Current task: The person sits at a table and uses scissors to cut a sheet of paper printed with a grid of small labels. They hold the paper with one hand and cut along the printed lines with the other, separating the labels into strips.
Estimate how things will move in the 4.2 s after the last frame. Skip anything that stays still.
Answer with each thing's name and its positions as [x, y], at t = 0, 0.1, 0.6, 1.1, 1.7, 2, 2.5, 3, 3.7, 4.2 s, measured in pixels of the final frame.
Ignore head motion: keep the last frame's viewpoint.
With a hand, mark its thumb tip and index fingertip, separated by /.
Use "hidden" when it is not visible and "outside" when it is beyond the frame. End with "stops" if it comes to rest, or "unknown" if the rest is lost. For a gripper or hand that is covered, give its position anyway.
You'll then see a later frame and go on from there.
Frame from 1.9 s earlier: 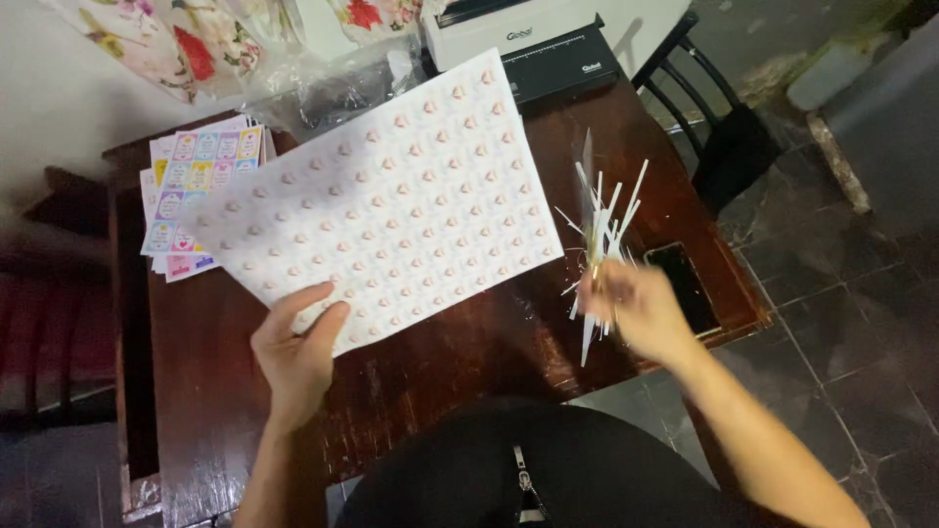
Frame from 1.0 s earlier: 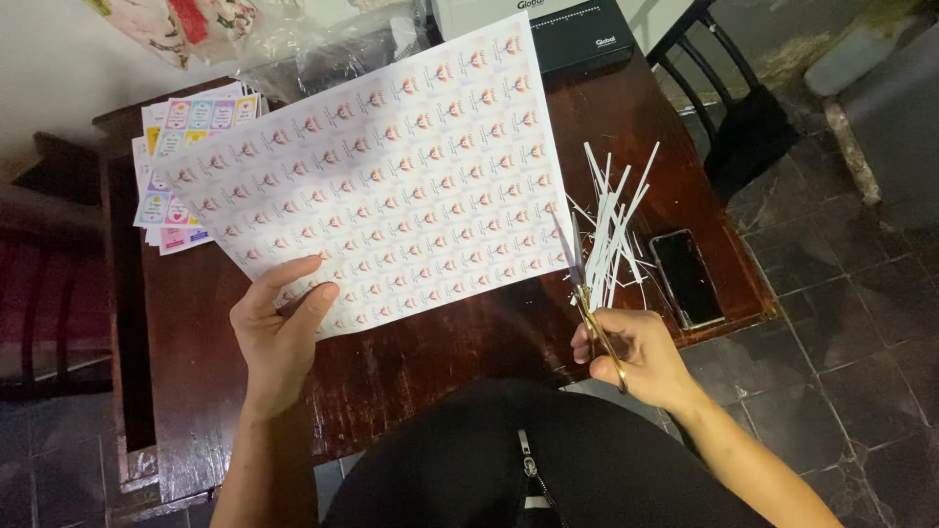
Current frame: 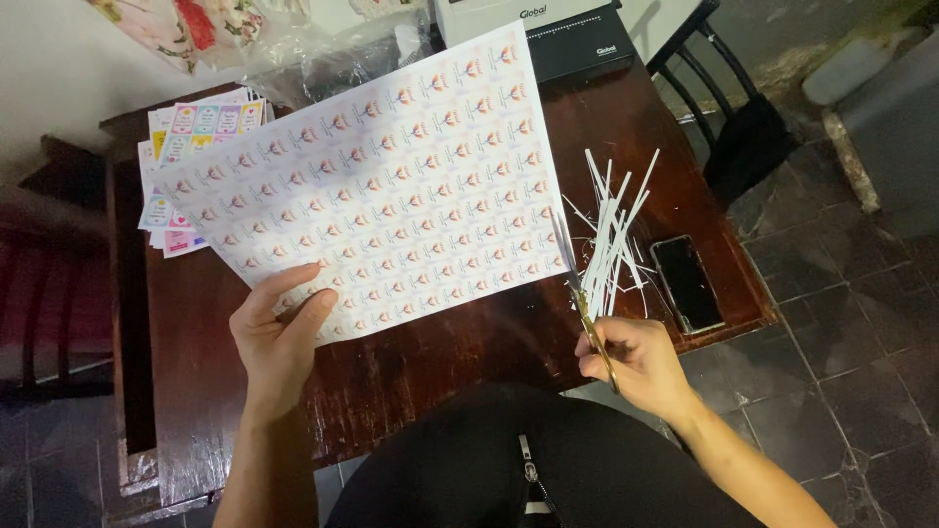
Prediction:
white sheet printed with small labels: [384, 191] [384, 191] [385, 187] [433, 224] [428, 224] [427, 225] [453, 260] [452, 256] [465, 272] [478, 241]
gold-handled scissors: [577, 293] [578, 293] [575, 287] [592, 298] [590, 302] [589, 303] [603, 292] [601, 291] [611, 285] [616, 260]
left hand: [331, 297]/[319, 272] [330, 297]/[318, 272] [331, 292]/[318, 270] [357, 307]/[350, 281] [358, 310]/[349, 285] [355, 310]/[348, 285] [374, 326]/[371, 302] [375, 325]/[371, 302] [387, 327]/[385, 304] [408, 292]/[408, 270]
right hand: [576, 369]/[585, 354] [574, 370]/[584, 355] [572, 356]/[584, 360] [585, 367]/[589, 357] [572, 355]/[586, 357] [572, 351]/[584, 356] [598, 355]/[584, 335] [582, 345]/[583, 339] [588, 333]/[584, 326] [591, 299]/[594, 297]

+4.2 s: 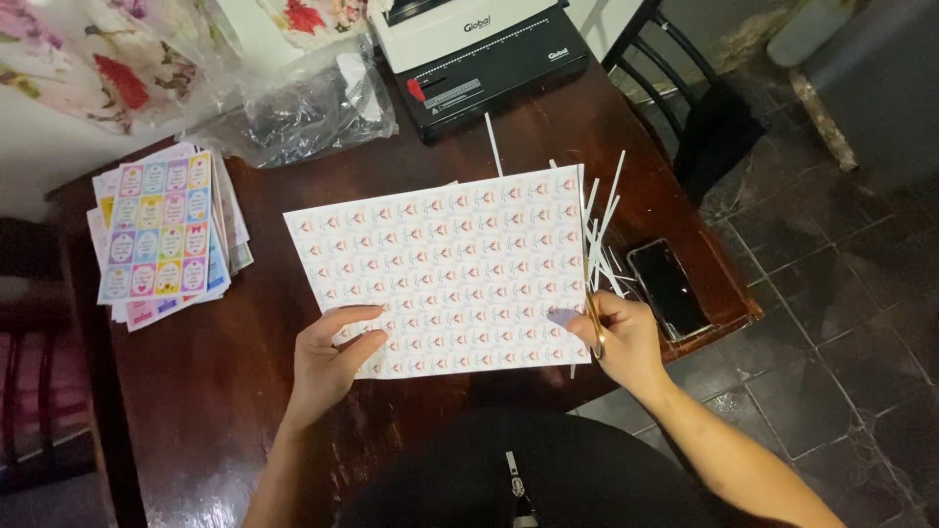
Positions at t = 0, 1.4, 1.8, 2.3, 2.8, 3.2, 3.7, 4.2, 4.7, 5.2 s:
white sheet printed with small labels: [448, 276] [400, 245] [315, 238] [333, 235] [337, 238] [336, 238] [335, 240] [324, 241] [315, 233] [345, 250]
gold-handled scissors: [587, 279] [562, 194] [534, 340] [523, 346] [522, 345] [521, 344] [522, 345] [528, 339] [524, 336] [521, 351]
left hand: [382, 338]/[380, 315] [397, 373]/[380, 335] [327, 357]/[293, 321] [340, 357]/[307, 320] [344, 354]/[314, 318] [342, 356]/[311, 318] [342, 359]/[311, 321] [340, 360]/[308, 324] [342, 357]/[308, 322] [344, 371]/[320, 327]
right hand: [566, 322]/[571, 318] [522, 264]/[538, 254] [547, 415]/[548, 392] [541, 430]/[540, 399] [540, 428]/[540, 400] [540, 427]/[540, 400] [539, 427]/[541, 403] [538, 407]/[547, 405] [534, 408]/[545, 404] [538, 427]/[541, 410]

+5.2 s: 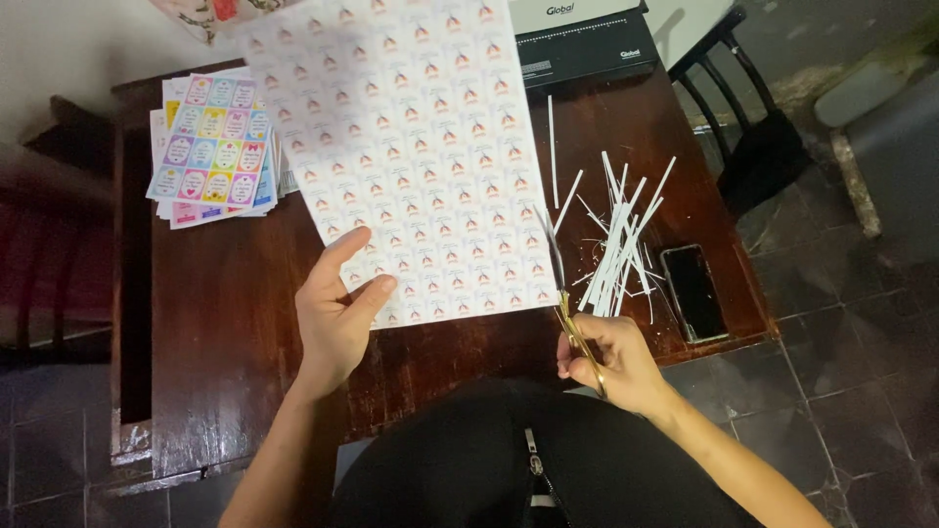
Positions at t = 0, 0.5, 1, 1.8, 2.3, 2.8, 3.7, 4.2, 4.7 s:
white sheet printed with small labels: [414, 161] [436, 168] [436, 167] [458, 191] [458, 187] [471, 201] [480, 219] [488, 226] [493, 232]
gold-handled scissors: [562, 301] [574, 294] [575, 295] [584, 286] [585, 286] [593, 280] [597, 272] [605, 265] [612, 264]
left hand: [388, 281]/[370, 234] [408, 294]/[392, 254] [410, 295]/[393, 253] [420, 313]/[407, 271] [420, 311]/[409, 271] [426, 318]/[418, 277] [430, 324]/[424, 283] [434, 329]/[431, 288] [436, 331]/[433, 291]
right hand: [571, 371]/[566, 364] [568, 359]/[561, 343] [559, 346]/[568, 348] [567, 348]/[563, 335] [561, 337]/[560, 331] [567, 334]/[568, 326] [568, 326]/[572, 319] [578, 319]/[575, 313] [583, 314]/[576, 313]

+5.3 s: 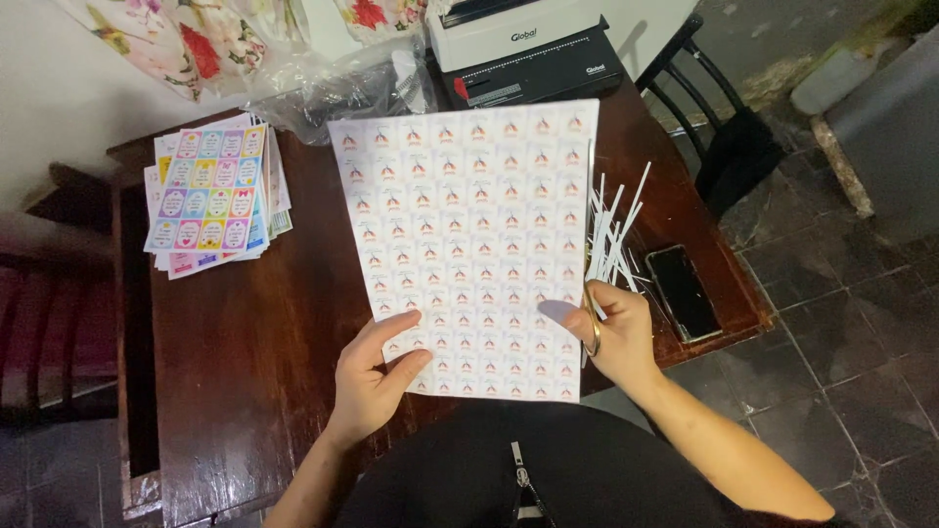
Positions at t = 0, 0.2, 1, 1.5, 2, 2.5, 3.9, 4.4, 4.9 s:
white sheet printed with small labels: [471, 254] [477, 260] [492, 257] [490, 230] [434, 254] [403, 252] [256, 242] [225, 234] [239, 238]
gold-handled scissors: [587, 264] [591, 257] [591, 239] [573, 201] [600, 143] [539, 160] [429, 249] [423, 322] [412, 329]
left hand: [425, 356]/[418, 317] [428, 360]/[421, 322] [446, 340]/[440, 304] [450, 306]/[445, 270] [360, 325]/[373, 292] [263, 317]/[259, 308] [277, 335]/[249, 305] [235, 320]/[194, 286] [241, 321]/[206, 285]
right hand: [567, 320]/[564, 312] [571, 313]/[563, 300] [568, 285]/[562, 277] [552, 239]/[558, 256] [552, 204]/[571, 189] [527, 230]/[534, 214] [426, 311]/[436, 296] [439, 396]/[448, 378] [441, 394]/[445, 389]

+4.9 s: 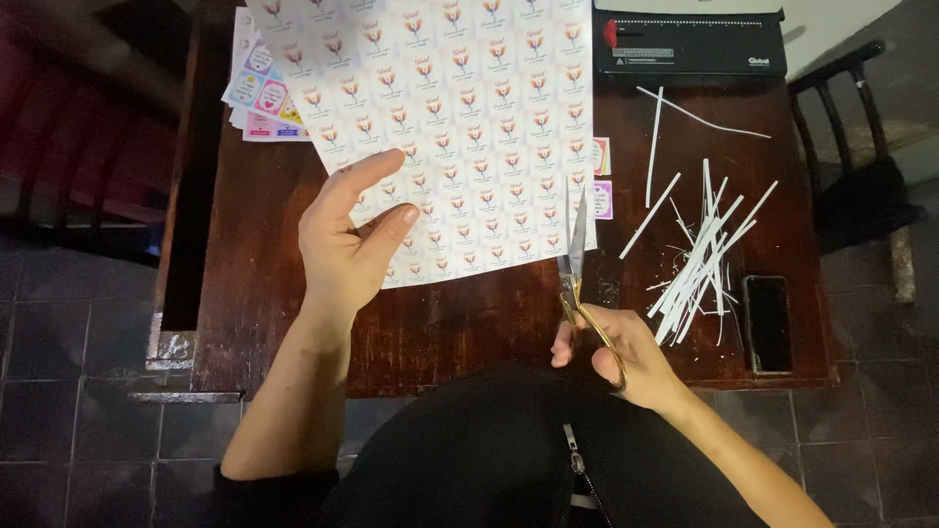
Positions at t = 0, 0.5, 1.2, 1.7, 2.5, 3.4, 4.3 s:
white sheet printed with small labels: [448, 120] [452, 125] [450, 123] [439, 124] [441, 113] [452, 154] [457, 143]
left hand: [412, 210]/[398, 159] [416, 214]/[402, 164] [415, 217]/[401, 169] [417, 219]/[398, 170] [422, 232]/[407, 185] [420, 254]/[411, 205] [432, 264]/[422, 219]
right hand: [607, 360]/[570, 349] [612, 364]/[568, 357] [587, 367]/[573, 353] [571, 355]/[578, 352] [569, 353]/[582, 356] [582, 347]/[557, 339] [566, 346]/[572, 340]

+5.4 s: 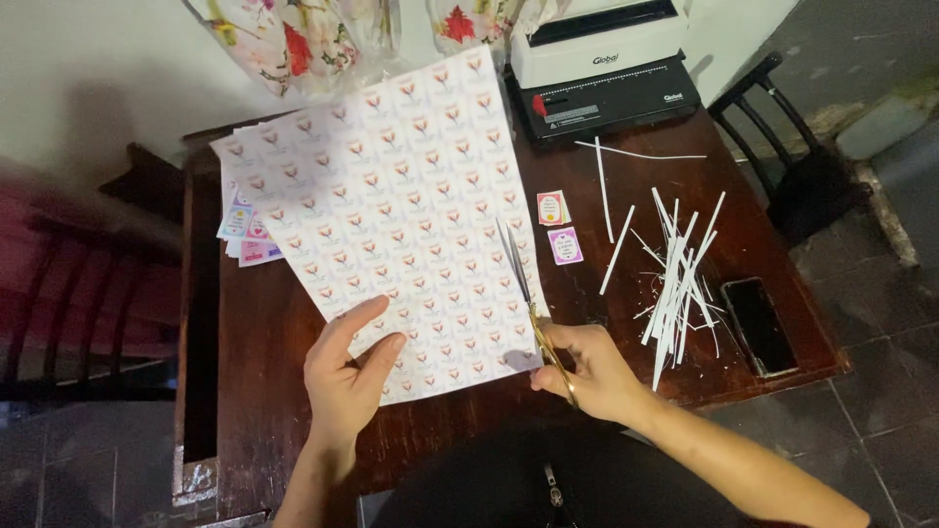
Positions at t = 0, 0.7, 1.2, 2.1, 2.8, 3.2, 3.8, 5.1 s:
white sheet printed with small labels: [396, 232] [411, 247] [415, 242] [415, 268] [438, 301] [440, 296] [438, 292] [429, 317]
gold-handled scissors: [533, 311] [534, 301] [537, 297] [530, 308] [529, 285] [533, 285] [532, 283] [505, 268]
left hand: [399, 337]/[380, 302] [410, 350]/[394, 315] [411, 348]/[395, 313] [379, 328]/[359, 287] [394, 344]/[379, 304] [397, 342]/[382, 303] [397, 342]/[381, 301] [392, 353]/[378, 315]
right hand: [528, 381]/[535, 363] [531, 370]/[536, 354] [531, 368]/[547, 359] [526, 374]/[543, 365] [526, 351]/[523, 333] [526, 350]/[534, 341] [521, 348]/[540, 347] [497, 318]/[511, 321]

